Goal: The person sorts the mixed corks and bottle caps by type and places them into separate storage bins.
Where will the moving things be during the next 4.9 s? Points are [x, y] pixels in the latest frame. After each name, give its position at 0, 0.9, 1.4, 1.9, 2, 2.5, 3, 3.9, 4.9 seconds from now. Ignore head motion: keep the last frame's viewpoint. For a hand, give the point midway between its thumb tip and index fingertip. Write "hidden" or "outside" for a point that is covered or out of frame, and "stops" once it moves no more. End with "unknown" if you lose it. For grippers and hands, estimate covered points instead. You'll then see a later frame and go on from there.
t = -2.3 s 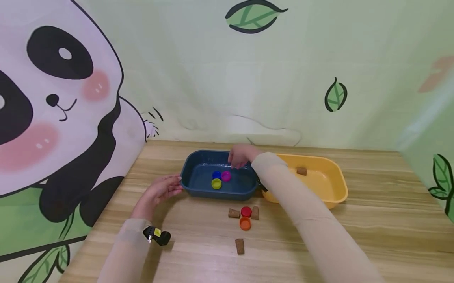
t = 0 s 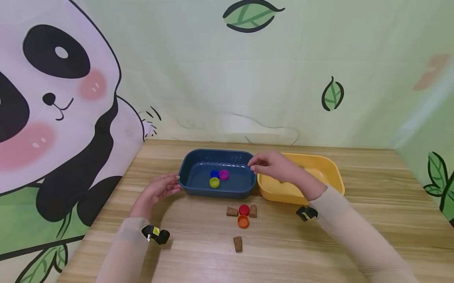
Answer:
brown cork: [253, 211] [253, 211] [253, 211] [253, 211] [253, 211] [253, 210] [253, 211] [255, 211] [277, 217]
right hand: [246, 166] [254, 197] [253, 204] [250, 204] [250, 204] [249, 206] [249, 206] [251, 206] [272, 212]

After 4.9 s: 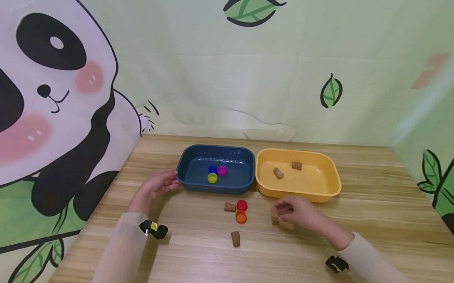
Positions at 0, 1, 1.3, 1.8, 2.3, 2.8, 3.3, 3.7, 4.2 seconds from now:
brown cork: [275, 213] [302, 201] [306, 196] [311, 183] [313, 169] [309, 157] [302, 153] [296, 156] [294, 165]
right hand: [270, 208] [295, 197] [299, 192] [303, 180] [305, 166] [301, 155] [295, 152] [289, 155] [287, 164]

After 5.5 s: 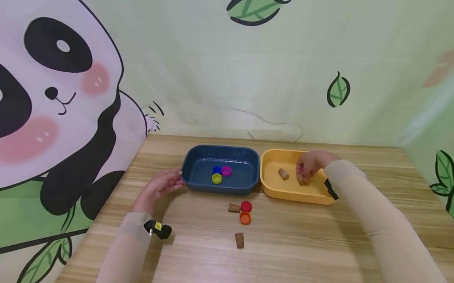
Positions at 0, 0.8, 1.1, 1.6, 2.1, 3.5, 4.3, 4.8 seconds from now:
right hand: [295, 175] [296, 175] [297, 170] [304, 148] [310, 151] [281, 202] [255, 210] [245, 209]

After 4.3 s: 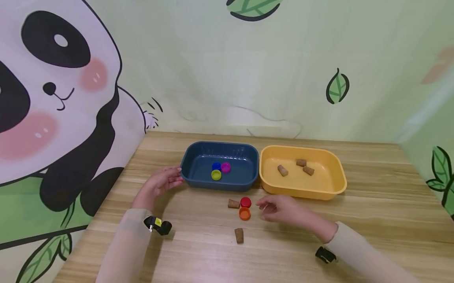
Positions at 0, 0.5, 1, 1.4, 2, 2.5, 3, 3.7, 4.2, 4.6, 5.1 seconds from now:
orange bottle cap: [245, 214] [245, 214] [245, 214] [244, 214] [248, 211] [250, 199] [248, 182] [246, 168] [243, 157] [238, 150] [234, 147]
right hand: [254, 206] [244, 205] [242, 206] [241, 207] [244, 204] [247, 195] [245, 180] [244, 166] [241, 156] [236, 149] [232, 147]

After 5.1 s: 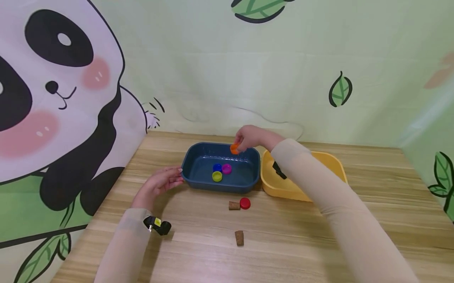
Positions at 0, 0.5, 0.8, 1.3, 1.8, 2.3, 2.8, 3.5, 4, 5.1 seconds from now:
orange bottle cap: [236, 149] [233, 155] [235, 159] [238, 162] [235, 164] [231, 165] stops
right hand: [234, 148] [232, 154] [234, 157] [237, 158] [235, 161] [230, 162] [228, 163] [230, 161] [231, 156] [248, 165]

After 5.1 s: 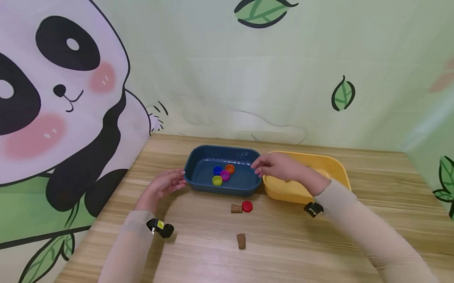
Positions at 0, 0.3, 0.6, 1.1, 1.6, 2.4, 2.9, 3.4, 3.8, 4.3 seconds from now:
brown cork: [241, 241] [241, 241] [241, 241] [241, 241] [241, 241] [241, 241] [242, 240] [253, 226] [267, 210] [281, 178]
right hand: [251, 168] [250, 184] [248, 204] [241, 227] [239, 232] [240, 236] [241, 235] [248, 222] [262, 206] [275, 177]

